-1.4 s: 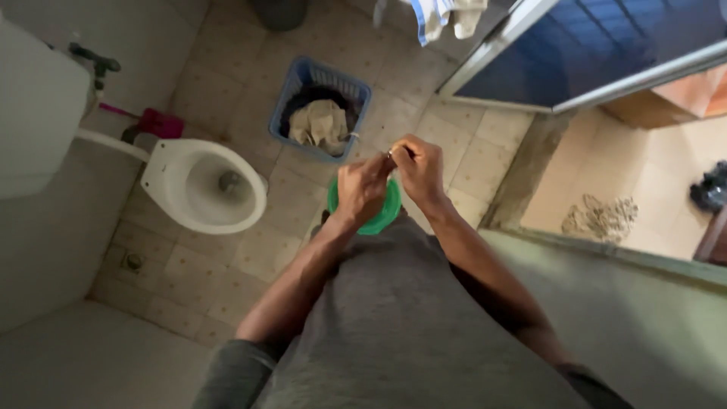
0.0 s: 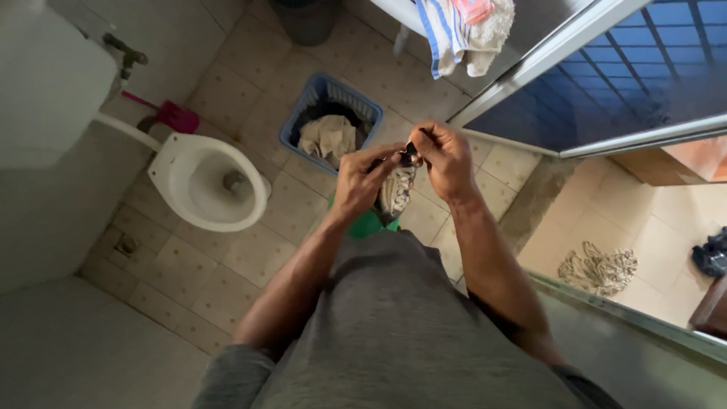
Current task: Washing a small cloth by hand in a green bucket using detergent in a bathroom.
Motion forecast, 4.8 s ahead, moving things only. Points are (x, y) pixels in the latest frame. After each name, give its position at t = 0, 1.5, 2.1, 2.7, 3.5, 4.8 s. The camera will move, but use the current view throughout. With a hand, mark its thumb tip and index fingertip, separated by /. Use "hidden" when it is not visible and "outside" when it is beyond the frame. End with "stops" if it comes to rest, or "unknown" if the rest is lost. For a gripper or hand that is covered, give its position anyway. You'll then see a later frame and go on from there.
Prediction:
black detergent sachet: (396, 186) (491, 99) (487, 54) (477, 77) (385, 226) (391, 273)
small black plastic scrap: (411, 148) (513, 9) (517, 15) outside hidden hidden
left hand: (396, 158)/(402, 145) (495, 70)/(485, 66) (497, 22)/(491, 19) (449, 46)/(467, 38) (362, 248)/(358, 220) (384, 276)/(376, 273)
right hand: (418, 132)/(412, 137) outside/(514, 14) (508, 21)/(523, 7) (463, 100)/(477, 65) (395, 243)/(390, 218) (398, 271)/(397, 267)

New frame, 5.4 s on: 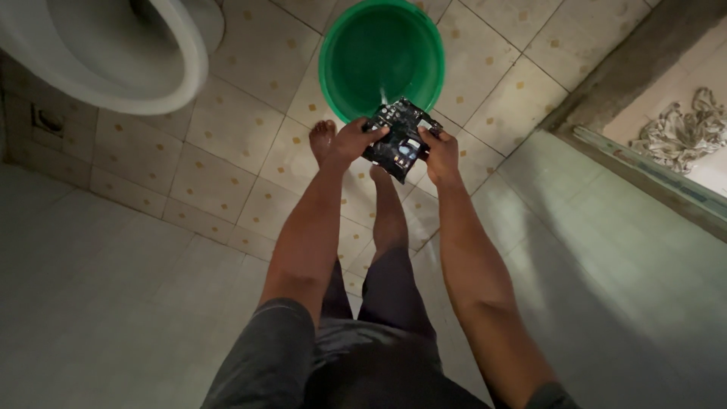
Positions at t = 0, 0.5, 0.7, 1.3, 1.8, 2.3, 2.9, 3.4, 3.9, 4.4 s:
black detergent sachet: (400, 137) (396, 141) (392, 140) (393, 139) (393, 143) (392, 139) (392, 144) (394, 148) (389, 148) (380, 147)
left hand: (387, 130)/(372, 124) (387, 144)/(376, 131) (384, 144)/(375, 130) (381, 134)/(370, 123) (386, 146)/(376, 132) (383, 139)/(375, 131) (384, 136)/(370, 132) (378, 127)/(370, 128) (380, 155)/(375, 146) (368, 157)/(353, 144)
right hand: (420, 127)/(419, 125) (417, 131)/(418, 136) (414, 130)/(415, 131) (406, 137)/(411, 131) (401, 137)/(402, 130) (405, 127)/(406, 121) (416, 123)/(413, 125) (416, 124)/(412, 128) (411, 127)/(411, 132) (405, 131)/(405, 136)

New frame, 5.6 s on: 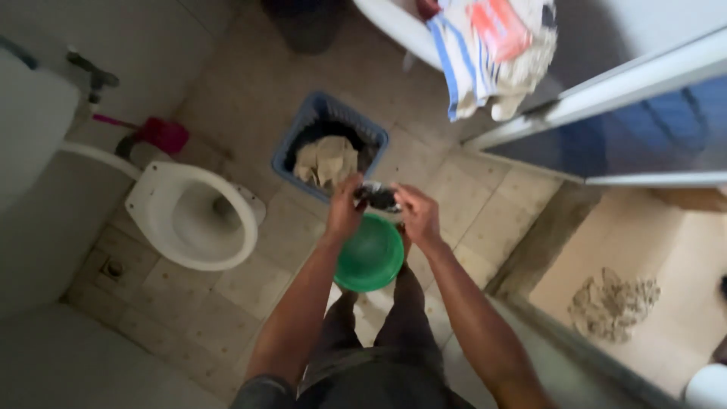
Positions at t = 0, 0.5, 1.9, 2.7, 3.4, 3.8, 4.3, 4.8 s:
black detergent sachet: (378, 198) outside hidden hidden hidden hidden hidden hidden
left hand: (365, 200)/(361, 178) (406, 81)/(392, 54) (341, 262)/(346, 253) (371, 266)/(370, 262) (372, 268)/(370, 263) (369, 268)/(364, 262) (368, 267)/(360, 259) (364, 261)/(362, 259)
right hand: (395, 199)/(392, 186) outside (364, 259)/(369, 247) (370, 252)/(379, 243) (369, 256)/(371, 254) (368, 261)/(370, 257) (370, 259)/(373, 256) (372, 255)/(375, 251)

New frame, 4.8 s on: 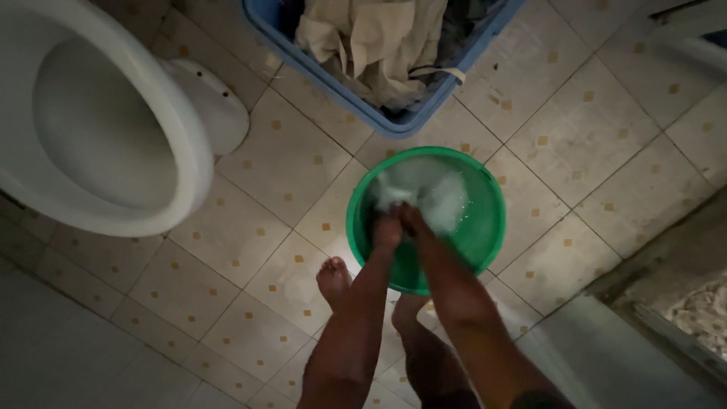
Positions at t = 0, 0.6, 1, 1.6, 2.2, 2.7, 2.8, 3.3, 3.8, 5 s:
left hand: (398, 208)/(393, 203) (406, 219)/(404, 203) (399, 204)/(391, 196) (401, 205)/(393, 200) (425, 194)/(422, 190) (423, 236)/(426, 230) (424, 238)/(428, 233) (431, 272)/(435, 255) (379, 235)/(396, 237) (666, 66)/(671, 46)
right hand: (407, 197)/(411, 191) (403, 203)/(400, 188) (406, 209)/(402, 195) (425, 202)/(424, 203) (422, 216)/(426, 212) (411, 243)/(407, 231) (419, 251)/(411, 236) (429, 309)/(410, 275) (409, 349)/(404, 302) (725, 99)/(703, 11)

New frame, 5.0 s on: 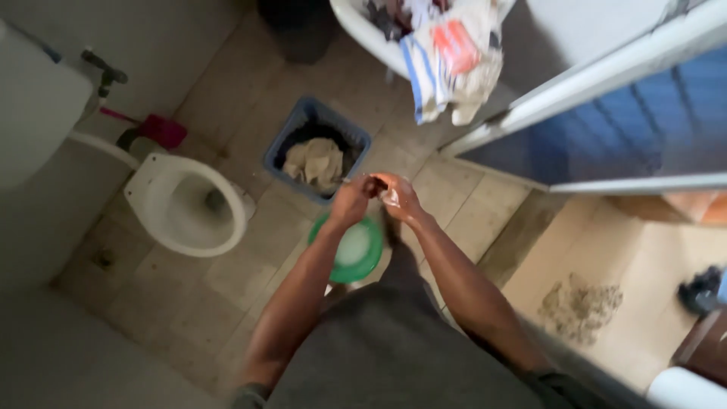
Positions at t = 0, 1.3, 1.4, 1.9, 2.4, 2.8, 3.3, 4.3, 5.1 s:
cream towel with blue stripes: (452, 66) (440, 65) (430, 81) (410, 115) (412, 99) (415, 132) (420, 108) (430, 113) (431, 116)
pink wrapped soap bar: (456, 47) (455, 31) (458, 32) (440, 36) outside stops
left hand: (369, 186)/(374, 181) (427, 79)/(426, 78) (415, 93)/(415, 93) (384, 118)/(386, 118) (395, 85)/(389, 72) (407, 57)/(409, 75) (422, 89)/(417, 48) (624, 63)/(637, 48) (486, 38)/(453, 7)
right hand: (382, 191)/(371, 177) (454, 51)/(473, 25) (459, 49)/(476, 27) (443, 55)/(454, 28) (433, 61)/(430, 37) (426, 79)/(426, 90) (419, 75)/(430, 74) (447, 55)/(450, 46) (453, 44)/(451, 47)

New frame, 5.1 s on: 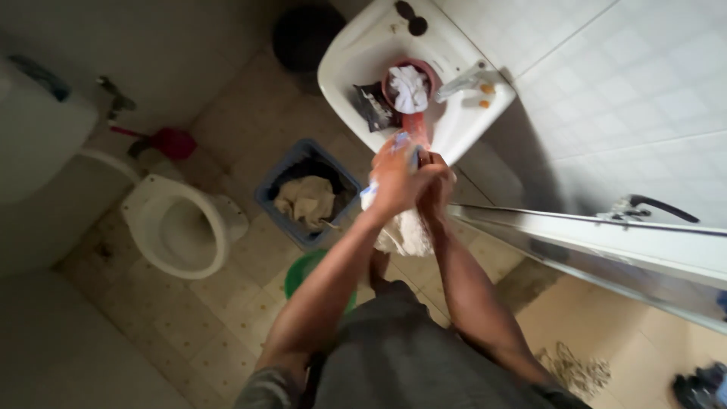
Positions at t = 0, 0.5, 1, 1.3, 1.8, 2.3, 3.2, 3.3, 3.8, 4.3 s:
cream towel with blue stripes: (401, 210) (380, 219) (421, 200) (462, 146) (462, 149) (452, 154) (467, 117) stops
pink wrapped soap bar: (417, 128) (417, 128) (417, 128) (417, 128) (409, 122) (409, 138) (298, 264) (282, 304) outside outside
left hand: (444, 171)/(415, 136) (363, 172)/(370, 169) (407, 161)/(405, 158) (426, 142)/(426, 132) (415, 131)/(397, 125) (400, 160)/(398, 157) (333, 215)/(343, 202) (319, 232)/(333, 218) (299, 352)/(305, 313) (321, 408)/(324, 353)
right hand: (422, 159)/(424, 157) (369, 204)/(384, 170) (444, 145)/(444, 154) (454, 118)/(471, 104) (451, 131)/(471, 103) (437, 131)/(449, 105) (367, 237)/(363, 226) (360, 250)/(354, 241) (300, 333)/(296, 324) outside/(305, 403)

